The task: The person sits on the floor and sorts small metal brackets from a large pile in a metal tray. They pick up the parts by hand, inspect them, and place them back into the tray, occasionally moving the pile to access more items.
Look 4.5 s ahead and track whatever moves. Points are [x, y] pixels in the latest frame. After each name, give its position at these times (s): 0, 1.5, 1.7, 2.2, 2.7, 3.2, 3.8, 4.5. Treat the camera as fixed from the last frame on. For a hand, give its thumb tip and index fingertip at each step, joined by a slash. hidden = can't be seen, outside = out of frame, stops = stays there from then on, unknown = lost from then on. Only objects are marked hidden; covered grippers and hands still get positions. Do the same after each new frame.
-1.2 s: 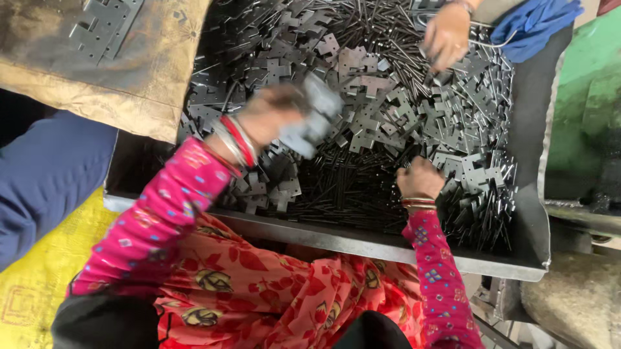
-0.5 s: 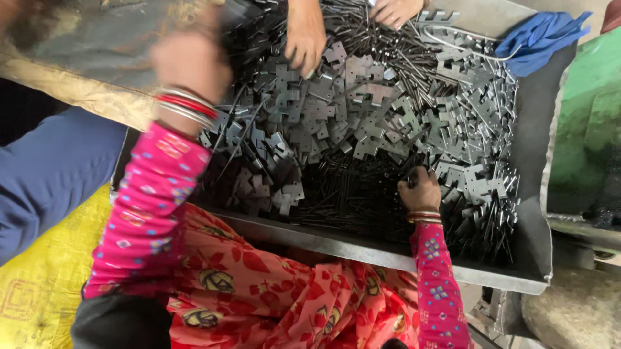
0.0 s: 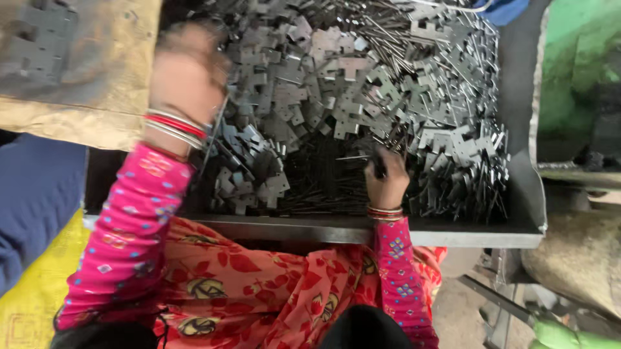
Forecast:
notched steel hinge bracket: hidden [336, 115] [335, 93] [308, 91] hidden hidden hidden hidden
dark steel hinge bracket: hidden [371, 152] [406, 154] hidden hidden hidden hidden hidden
notched steel hinge bracket: hidden hidden hidden hidden [453, 148] [406, 158] [384, 157] [393, 170]
notched steel hinge bracket: hidden hidden hidden hidden hidden [295, 95] [330, 112] [327, 104]
left hand: [212, 75]/[195, 69] [333, 113]/[327, 114] [314, 93]/[318, 83] [289, 108]/[285, 94] [189, 59]/[173, 42] [301, 120]/[301, 107] [322, 120]/[318, 105] [324, 90]/[325, 95]
right hand: [372, 164]/[378, 148] [368, 159]/[378, 156] [407, 149]/[397, 145] [350, 159]/[345, 147] [428, 167]/[456, 154] [432, 169]/[442, 152] [379, 164]/[372, 154] [399, 155]/[392, 146]

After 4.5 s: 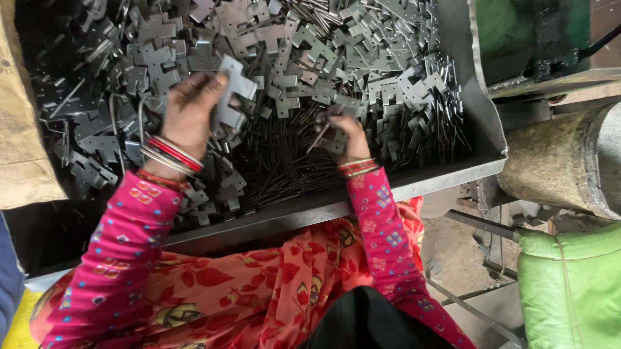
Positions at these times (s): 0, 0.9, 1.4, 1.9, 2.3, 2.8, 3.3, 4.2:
notched steel hinge bracket: hidden [283, 128] [270, 114] hidden hidden hidden hidden hidden
left hand: [221, 79]/[227, 83] [270, 144]/[275, 122] [248, 136]/[257, 104] outside outside [274, 118]/[277, 105] [272, 103]/[266, 96] [268, 159]/[263, 133]
right hand: [336, 119]/[327, 112] [329, 118]/[345, 104] [377, 122]/[376, 101] [299, 156]/[295, 154] [296, 180]/[299, 166] [295, 173]/[296, 165] [294, 173]/[295, 165] [268, 147]/[272, 133]

